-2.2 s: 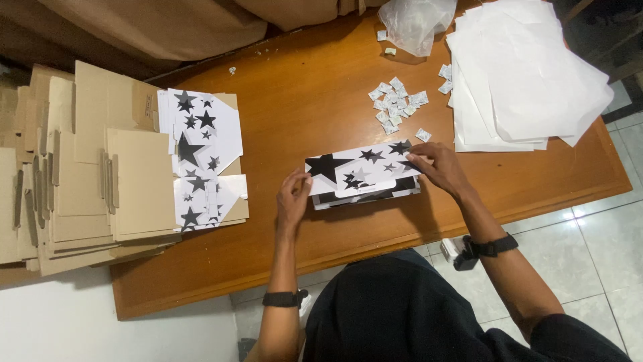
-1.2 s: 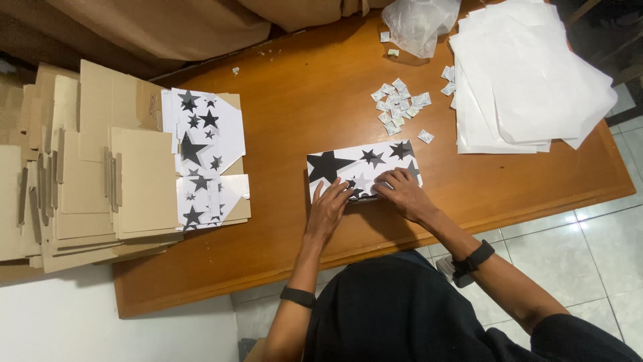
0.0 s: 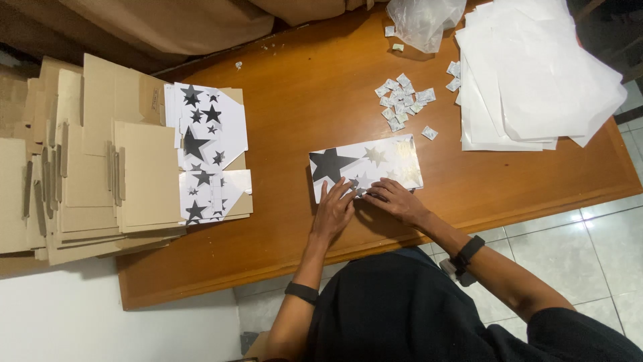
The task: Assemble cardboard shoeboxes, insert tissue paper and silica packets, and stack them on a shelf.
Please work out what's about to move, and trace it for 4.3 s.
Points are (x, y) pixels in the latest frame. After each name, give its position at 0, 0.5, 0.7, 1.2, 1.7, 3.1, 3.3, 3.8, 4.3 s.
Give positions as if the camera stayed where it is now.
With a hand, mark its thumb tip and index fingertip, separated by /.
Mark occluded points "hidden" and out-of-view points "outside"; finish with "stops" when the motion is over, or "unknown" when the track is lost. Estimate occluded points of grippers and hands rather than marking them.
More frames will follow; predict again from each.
assembled star-patterned shoebox: (365, 168) (364, 169) (364, 169) (364, 169) (365, 169) (353, 187) (353, 187) (323, 276) outside
left hand: (350, 204)/(355, 192) (359, 206)/(357, 191) (359, 204)/(358, 191) (359, 203)/(357, 191) (361, 204)/(359, 192) (417, 221)/(374, 203) (412, 216)/(361, 217) (384, 296)/(355, 309) outside
right hand: (381, 204)/(364, 193) (378, 208)/(364, 196) (377, 206)/(366, 194) (382, 205)/(369, 195) (379, 202)/(373, 196) (408, 177)/(389, 154) (404, 192)/(382, 160) (387, 263)/(353, 240) outside

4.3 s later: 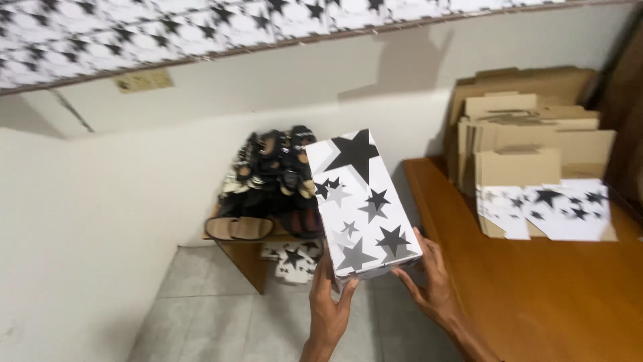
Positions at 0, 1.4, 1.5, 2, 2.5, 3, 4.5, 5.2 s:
assembled star-patterned shoebox: (362, 204) outside outside outside outside outside hidden hidden
left hand: (357, 279)/(330, 248) outside outside outside outside outside (238, 162)/(243, 146) (324, 200)/(333, 184)
right hand: (396, 271)/(416, 229) outside outside outside outside outside (270, 136)/(284, 115) (355, 220)/(380, 215)

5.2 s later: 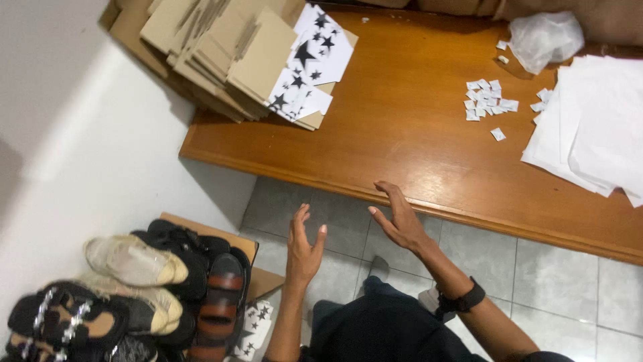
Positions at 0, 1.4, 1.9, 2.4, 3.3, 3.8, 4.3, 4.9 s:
fold-up star-patterned shoebox blank: (294, 66) (284, 23) (290, 33) (289, 21) outside outside outside (530, 21)
left hand: (325, 227)/(305, 206) (293, 112)/(284, 108) (286, 117)/(279, 116) (289, 102)/(287, 102) (393, 53)/(382, 21) (437, 71)/(437, 59) (456, 58)/(456, 58) (424, 73)/(425, 70)
right hand: (372, 208)/(378, 183) (297, 92)/(296, 79) (292, 97)/(280, 87) (287, 99)/(283, 79) (423, 39)/(426, 32) (468, 47)/(486, 15) (462, 106)/(486, 80) (562, 68)/(551, 95)

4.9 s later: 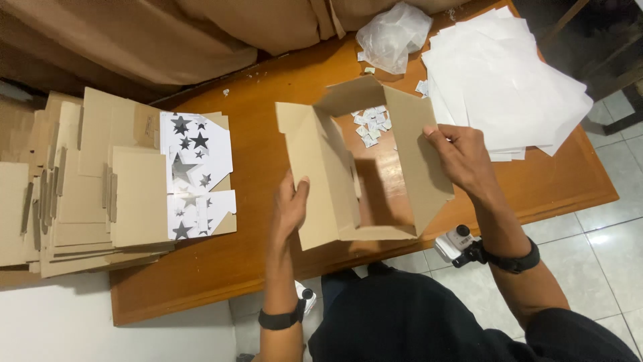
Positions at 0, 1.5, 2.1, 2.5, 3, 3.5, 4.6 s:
fold-up star-patterned shoebox blank: (364, 163) (351, 188) (348, 183) (348, 184) (348, 181) (348, 182) (348, 189)
left hand: (305, 177)/(305, 166) (338, 205)/(317, 178) (345, 205)/(324, 173) (356, 208)/(331, 178) (355, 198)/(329, 172) (355, 200)/(331, 174) (350, 197)/(333, 177)
right hand: (428, 127)/(435, 147) (345, 180)/(353, 150) (339, 180)/(349, 124) (341, 173)/(353, 131) (368, 229)/(359, 170) (367, 228)/(367, 176) (365, 213)/(370, 205)

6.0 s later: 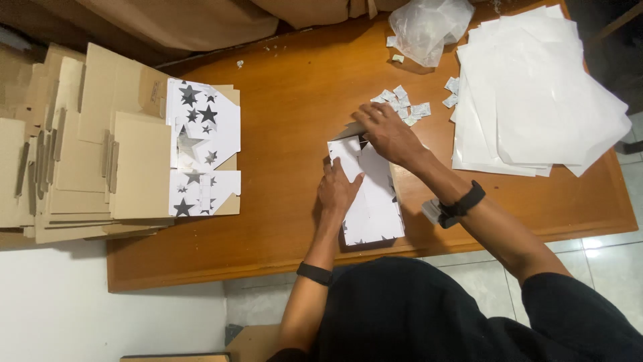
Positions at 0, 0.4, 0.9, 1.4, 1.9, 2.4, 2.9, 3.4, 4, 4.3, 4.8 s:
fold-up star-patterned shoebox blank: (366, 189) (365, 189) (364, 186) (364, 189) (369, 193) (360, 187) (355, 176) (357, 181) (355, 178) stops
left hand: (362, 176)/(336, 160) (360, 176)/(338, 160) (358, 173)/(335, 158) (360, 174)/(333, 162) (358, 154)/(345, 137) (321, 180)/(306, 159) (312, 203)/(290, 171) (318, 218)/(300, 188) (313, 209)/(306, 195) stops
right hand: (368, 139)/(355, 113) (374, 157)/(358, 152) (373, 167)/(364, 157) (374, 177)/(382, 145) (405, 203)/(409, 213) (395, 214)/(432, 199) (395, 204)/(425, 182) (404, 218)/(413, 213) (394, 209)/(409, 183) (393, 203)/(408, 181) (391, 203)/(406, 180)

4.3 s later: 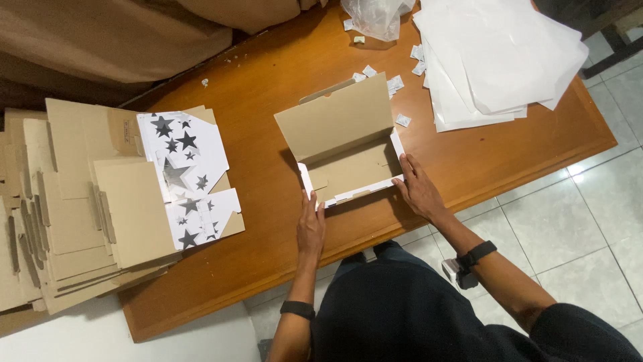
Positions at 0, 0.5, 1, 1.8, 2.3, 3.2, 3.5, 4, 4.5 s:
fold-up star-patterned shoebox blank: (350, 166) (349, 164) (335, 153) stops
white tissue paper sheet: (501, 57) (501, 57) (501, 57) (501, 57) (512, 33) (525, 42) (502, 48) (384, 119) (355, 188)
left hand: (322, 205)/(313, 191) (322, 202)/(313, 191) (362, 174)/(362, 164) (493, 84)/(483, 78) (488, 74)/(475, 72) (498, 64)/(491, 44) (464, 96)/(459, 88) (359, 168)/(345, 156) (291, 197)/(290, 193)
right hand: (395, 180)/(404, 155) (393, 180)/(402, 155) (427, 173)/(447, 150) (545, 81)/(561, 66) (562, 54)/(578, 43) (555, 66)/(555, 61) (544, 75)/(540, 75) (449, 122)/(445, 119) (385, 160)/(383, 152)

